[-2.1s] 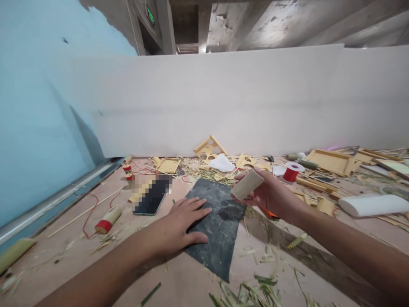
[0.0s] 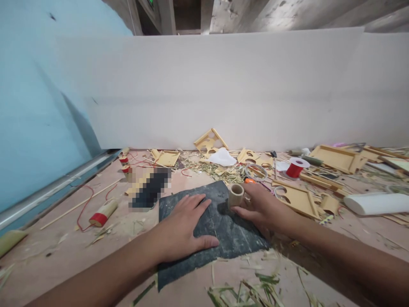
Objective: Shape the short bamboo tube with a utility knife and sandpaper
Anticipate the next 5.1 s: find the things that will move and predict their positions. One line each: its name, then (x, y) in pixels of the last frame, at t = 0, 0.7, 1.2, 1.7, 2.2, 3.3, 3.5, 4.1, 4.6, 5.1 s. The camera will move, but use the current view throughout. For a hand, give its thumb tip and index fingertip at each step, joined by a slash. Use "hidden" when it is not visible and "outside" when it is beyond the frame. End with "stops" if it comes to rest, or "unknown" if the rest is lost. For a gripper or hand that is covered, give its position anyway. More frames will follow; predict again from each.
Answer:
short bamboo tube: (236, 198) (226, 206) (233, 188) (222, 225) (243, 180) (226, 214) (231, 204) (234, 199) (230, 204) (240, 188)
dark sandpaper sheet: (206, 229) (213, 233) (212, 232) (212, 235) hidden (213, 237) stops
left hand: (221, 245)/(212, 203) (220, 260)/(213, 197) (221, 262)/(214, 198) (220, 265)/(214, 199) unknown
right hand: (232, 215)/(235, 210) (226, 215)/(231, 210) (227, 211)/(232, 207) (225, 226)/(228, 217) (243, 178)/(243, 186) (226, 226)/(228, 217) (228, 219)/(231, 214) (230, 213)/(236, 209) (228, 218)/(233, 213) (234, 191)/(239, 196)

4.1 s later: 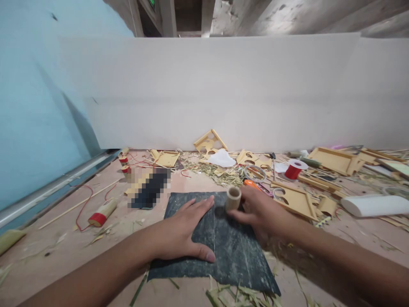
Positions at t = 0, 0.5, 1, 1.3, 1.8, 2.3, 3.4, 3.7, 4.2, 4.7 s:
short bamboo tube: (233, 200) (229, 204) (239, 188) (239, 189) (230, 206) (234, 195) (235, 195) (226, 222) (233, 199) (229, 207)
right hand: (228, 213)/(234, 209) (227, 218)/(232, 213) (233, 191)/(238, 196) (235, 188)/(245, 198) (229, 220)/(232, 213) (232, 215)/(234, 207) (232, 208)/(238, 203) (225, 238)/(229, 227) (230, 215)/(235, 209) (228, 219)/(233, 212)

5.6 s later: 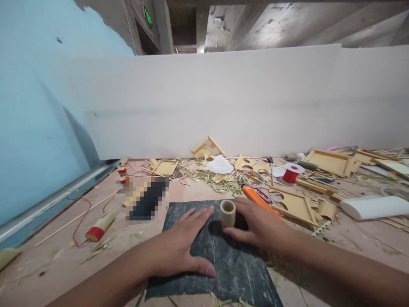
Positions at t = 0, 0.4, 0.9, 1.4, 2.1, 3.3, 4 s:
short bamboo tube: (228, 215) (232, 205) (224, 231) (233, 201) (235, 198) (243, 190) (233, 202)
right hand: (226, 231)/(231, 223) (228, 223)/(233, 217) (225, 237)/(228, 226) (228, 225)/(232, 218) (230, 219)/(235, 214) (242, 185)/(244, 204) (229, 228)/(233, 221)

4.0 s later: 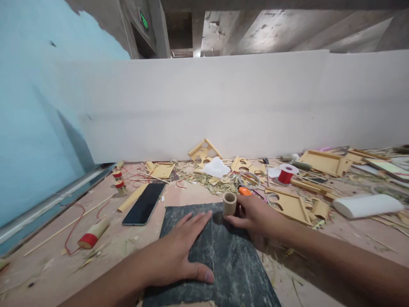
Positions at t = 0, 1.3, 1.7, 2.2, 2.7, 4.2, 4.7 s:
short bamboo tube: (229, 206) (227, 218) (230, 208) (239, 190) (230, 215) (233, 201) (224, 225)
right hand: (226, 231)/(229, 224) (228, 230)/(231, 222) (229, 226)/(233, 219) (236, 189)/(248, 205) (227, 228)/(231, 221) (228, 226)/(236, 222) (225, 235)/(232, 228)

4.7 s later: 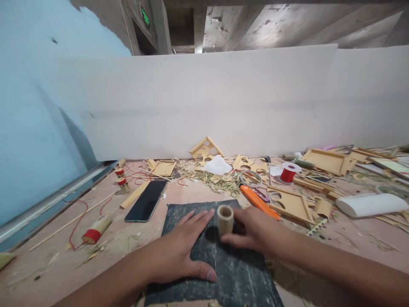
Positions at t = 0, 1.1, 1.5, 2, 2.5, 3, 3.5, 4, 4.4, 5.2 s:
short bamboo tube: (225, 221) (237, 193) (239, 189) (240, 190) (235, 196) (230, 211) (241, 221) (233, 212) (231, 216) (229, 217)
right hand: (226, 230)/(233, 224) (233, 203)/(242, 203) (235, 182)/(249, 203) (236, 181)/(246, 207) (231, 209)/(229, 202) (233, 218)/(228, 201) (231, 207)/(235, 204) (234, 225)/(231, 211) (232, 230)/(231, 217) (230, 228)/(233, 220)

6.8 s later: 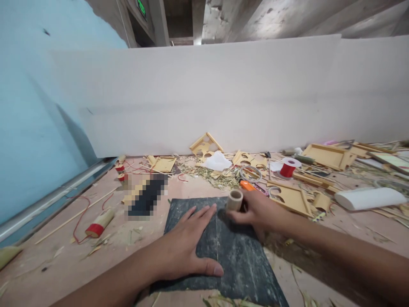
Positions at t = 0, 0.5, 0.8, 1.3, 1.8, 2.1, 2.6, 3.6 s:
short bamboo tube: (235, 203) (230, 223) (230, 218) (230, 229) (234, 210) (231, 228) (236, 203) (238, 200)
right hand: (230, 224)/(234, 218) (230, 225)/(234, 218) (230, 224)/(234, 218) (231, 224)/(235, 220) (231, 222)/(237, 220) (230, 230)/(236, 228) (231, 223)/(239, 222) (228, 227)/(240, 225)

